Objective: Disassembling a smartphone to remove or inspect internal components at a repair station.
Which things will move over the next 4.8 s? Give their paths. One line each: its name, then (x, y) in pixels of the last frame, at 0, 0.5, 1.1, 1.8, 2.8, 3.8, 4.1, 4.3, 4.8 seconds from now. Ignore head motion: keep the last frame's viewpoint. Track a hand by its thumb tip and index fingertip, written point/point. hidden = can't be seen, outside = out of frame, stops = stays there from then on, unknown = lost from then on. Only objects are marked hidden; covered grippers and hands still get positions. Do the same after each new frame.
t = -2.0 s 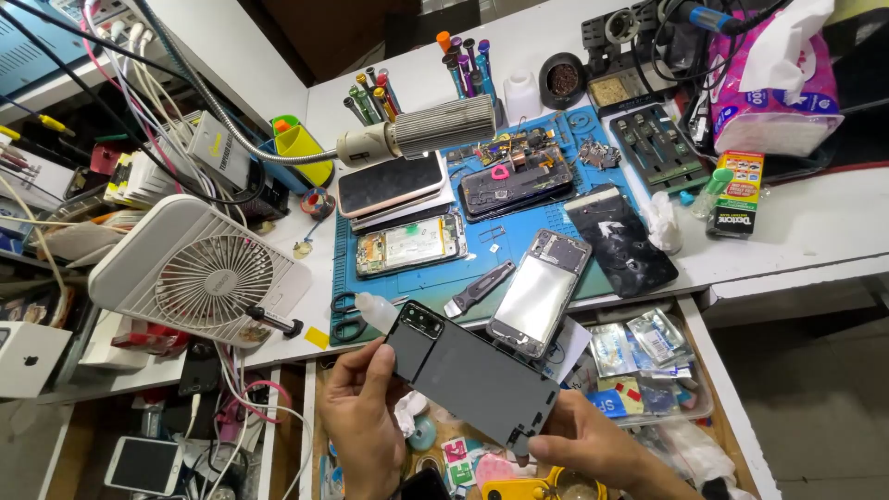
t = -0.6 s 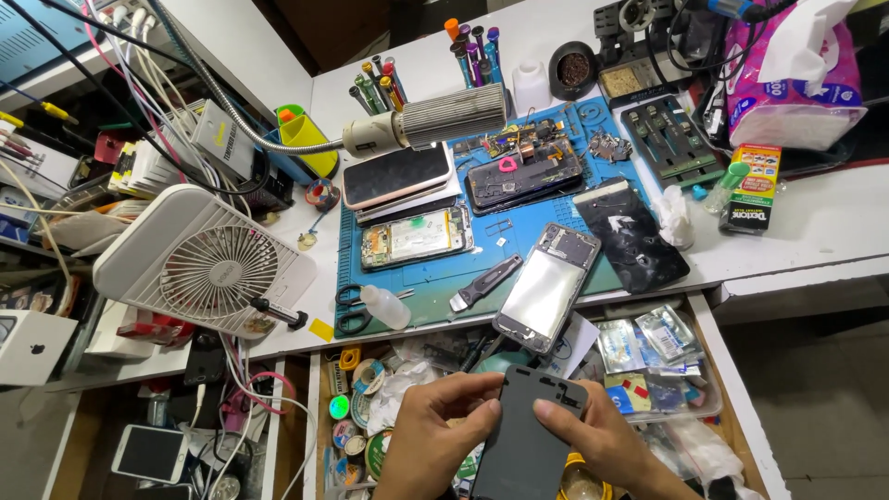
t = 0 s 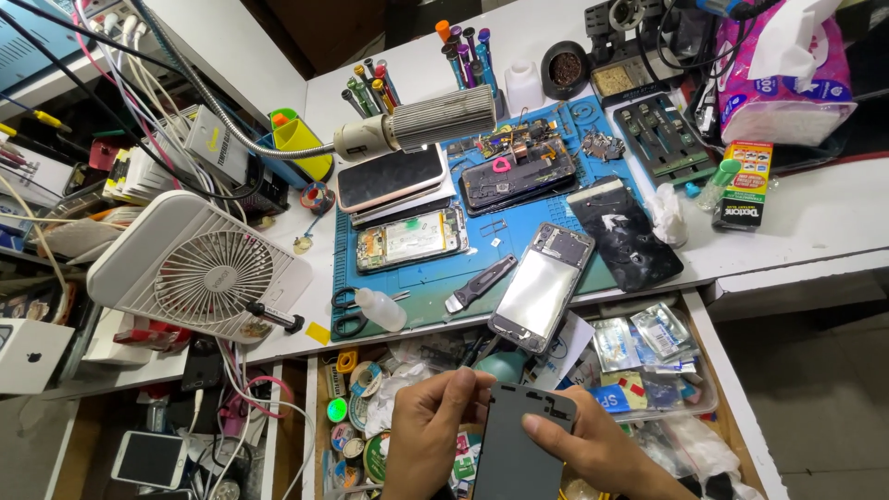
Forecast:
light blue phone back cover with grey inner side: (522, 453) (525, 455) (520, 454) (516, 359) (418, 166) (404, 178) stops
opened smartphone with exposed battery: (542, 286) (542, 286) (542, 286) (542, 286) (542, 286) (551, 284) (550, 358) (563, 351) (566, 345)
left hand: (468, 370)/(497, 382) (488, 373)/(481, 426) (472, 377)/(484, 410) (518, 416)/(491, 400) (398, 202)/(375, 146) (542, 338)/(514, 262) (556, 428)/(494, 329) (572, 467)/(489, 348) (528, 445)/(498, 395)
right hand: (526, 414)/(531, 439) (523, 417)/(537, 446) (520, 420)/(534, 445) (507, 439)/(494, 432) (531, 417)/(523, 430) (611, 341)/(584, 359) (609, 357)/(531, 338) (625, 351)/(547, 326) (636, 346)/(555, 310)

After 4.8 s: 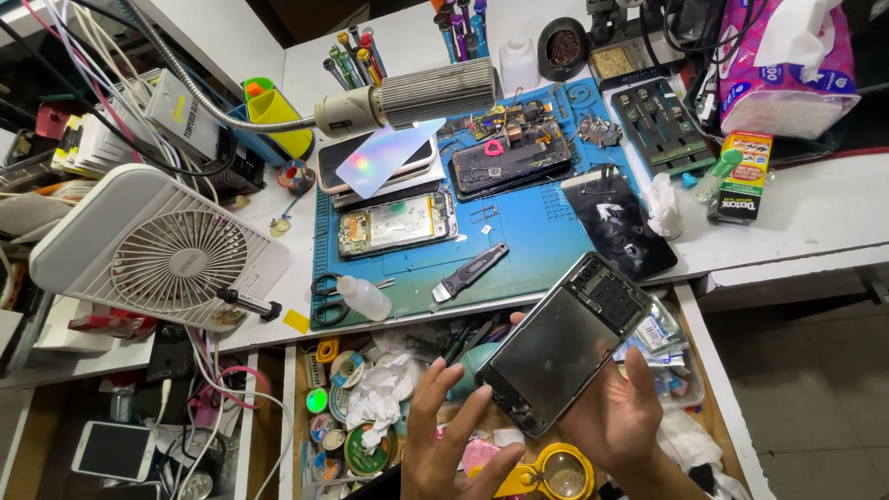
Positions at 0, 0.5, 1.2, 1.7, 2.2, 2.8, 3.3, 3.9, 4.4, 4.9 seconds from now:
opened smartphone with exposed battery: (564, 344) (576, 341) (577, 343) (579, 337) (578, 334) (571, 339) (571, 343) (572, 340) (569, 340) (562, 345)
left hand: (517, 443)/(486, 392) (525, 425)/(517, 418) (499, 410)/(506, 393) (530, 428)/(506, 393) (520, 412)/(507, 400) (454, 391)/(471, 390) (477, 382)/(469, 359) (474, 384)/(471, 355) (493, 387)/(471, 353) (479, 387)/(467, 356)
right hand: (634, 344)/(549, 304) (557, 382)/(549, 314) (557, 382)/(545, 316) (556, 377)/(550, 373) (556, 372)/(561, 385) (563, 370)/(551, 314) (554, 383)/(541, 335) (558, 379)/(549, 337) (551, 379)/(552, 390) (554, 377)/(548, 319)

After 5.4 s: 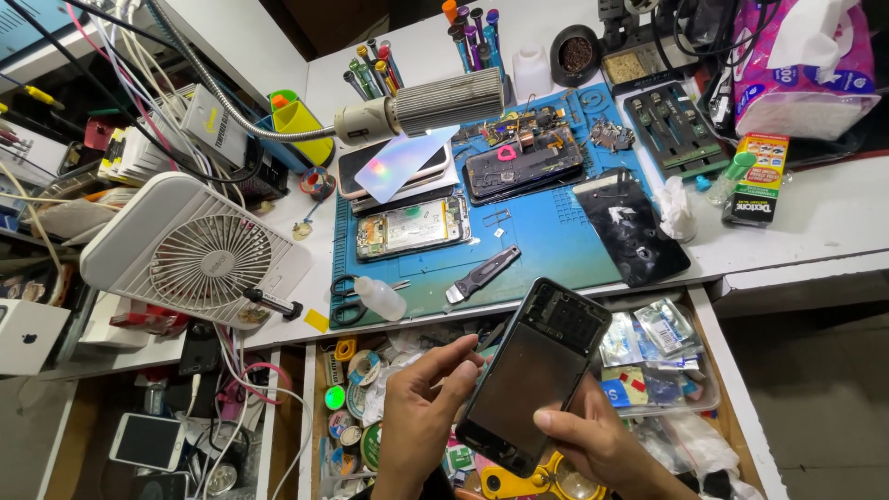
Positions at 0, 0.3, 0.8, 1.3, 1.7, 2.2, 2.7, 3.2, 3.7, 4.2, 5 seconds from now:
opened smartphone with exposed battery: (533, 378) (522, 393) (508, 423) (513, 430) (521, 428) (524, 424) (525, 420) (509, 435) (531, 447) (582, 344) (566, 370)
left hand: (472, 365)/(477, 337) (481, 368)/(491, 348) (467, 335)/(482, 330) (461, 345)/(472, 364) (459, 350)/(467, 374) (469, 377)/(473, 337) (478, 394)/(471, 327) (462, 342)/(472, 320) (484, 354)/(486, 374) (502, 384)/(502, 376) (507, 393)/(513, 376)
right hand: (538, 409)/(524, 363) (526, 426)/(510, 375) (528, 461)/(500, 406) (554, 475)/(504, 424) (569, 473)/(504, 431) (559, 461)/(492, 408) (561, 450)/(511, 396) (556, 477)/(512, 440) (584, 376)/(507, 433) (589, 344)/(584, 321) (567, 366)/(549, 346)

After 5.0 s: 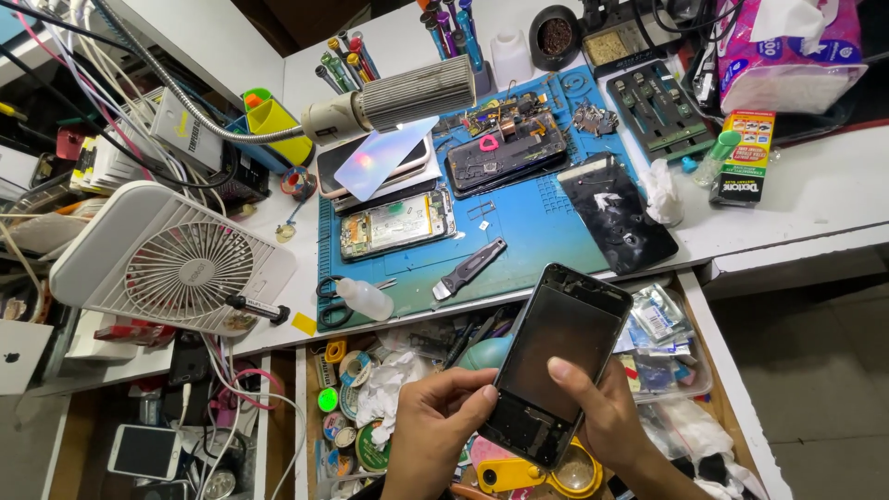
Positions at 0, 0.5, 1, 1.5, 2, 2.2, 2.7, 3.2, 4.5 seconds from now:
opened smartphone with exposed battery: (554, 365) (550, 362) (561, 357) (559, 357) (549, 364) (550, 370) (541, 373) stops
left hand: (494, 392)/(501, 374) (489, 388)/(499, 366) (491, 379)/(490, 366) (491, 369)/(501, 369) (482, 400)/(481, 355) (504, 379)/(505, 366) (492, 378)/(501, 365) (494, 353)/(502, 359) (496, 365)/(506, 331)
right hand: (554, 362)/(537, 341) (551, 359)/(535, 349) (552, 360)/(535, 368) (554, 359)/(538, 367) (546, 362)/(527, 353) (545, 371)/(523, 354) (541, 370)/(517, 356) (532, 380)/(511, 369) (534, 372)/(509, 358)

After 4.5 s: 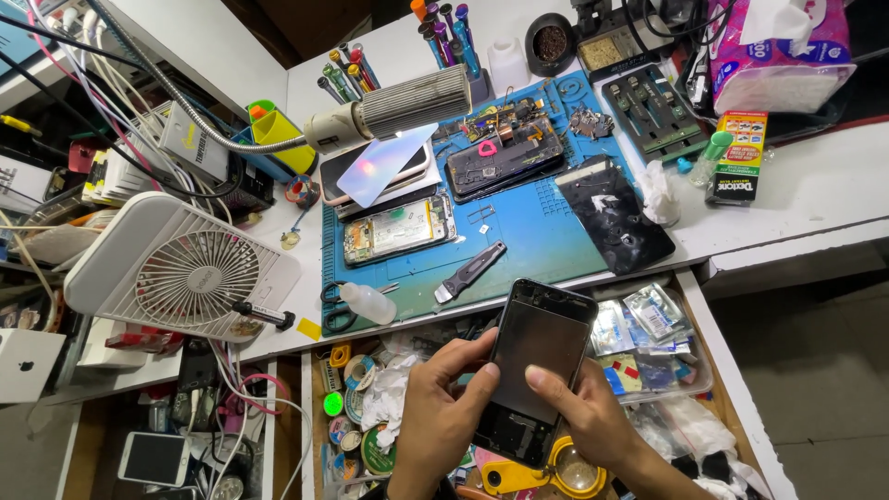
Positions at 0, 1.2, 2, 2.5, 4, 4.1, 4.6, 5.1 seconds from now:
opened smartphone with exposed battery: (535, 374) (539, 370) (539, 367) (542, 364) (523, 389) (523, 391) (519, 397) (508, 407)
left hand: (493, 364)/(502, 330) (502, 367)/(502, 328) (479, 380)/(498, 345) (490, 381)/(498, 354) (485, 359)/(489, 353) (485, 358)/(489, 352) (483, 342)/(480, 378) (472, 318)/(481, 335)
right hand: (531, 370)/(507, 357) (535, 366)/(510, 353) (540, 360)/(520, 341) (542, 360)/(522, 346) (523, 385)/(504, 378) (519, 389)/(502, 388) (515, 393)/(499, 390) (505, 406)/(494, 406)

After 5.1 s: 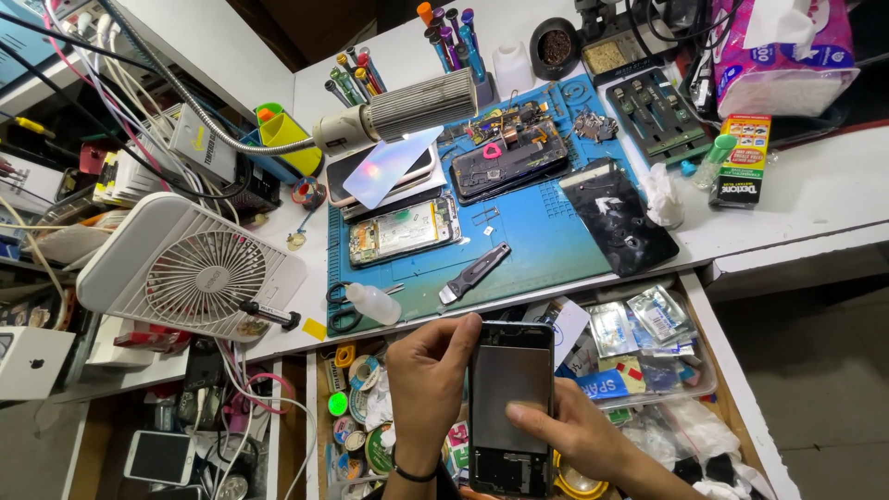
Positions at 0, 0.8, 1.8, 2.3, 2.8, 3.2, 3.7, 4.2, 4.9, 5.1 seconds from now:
opened smartphone with exposed battery: (511, 407) (508, 378) (514, 387) (527, 355) (524, 345) (536, 335) (538, 335) (611, 281) (571, 310) (590, 304)
left hand: (476, 318)/(485, 335) (545, 466)/(442, 358) (442, 414)/(380, 360) (555, 432)/(524, 378) (459, 405)/(456, 382) (488, 382)/(485, 362) (500, 339)/(492, 335) (438, 296)/(457, 249) (429, 270)/(441, 240) (446, 269)/(469, 243)
right hand: (509, 407)/(498, 406) (528, 362)/(485, 362) (540, 383)/(468, 422) (572, 352)/(505, 361) (553, 333)/(499, 346) (566, 329)/(521, 325) (564, 332)/(528, 332) (598, 310)/(607, 277) (579, 329)/(555, 331) (592, 329)/(572, 326)

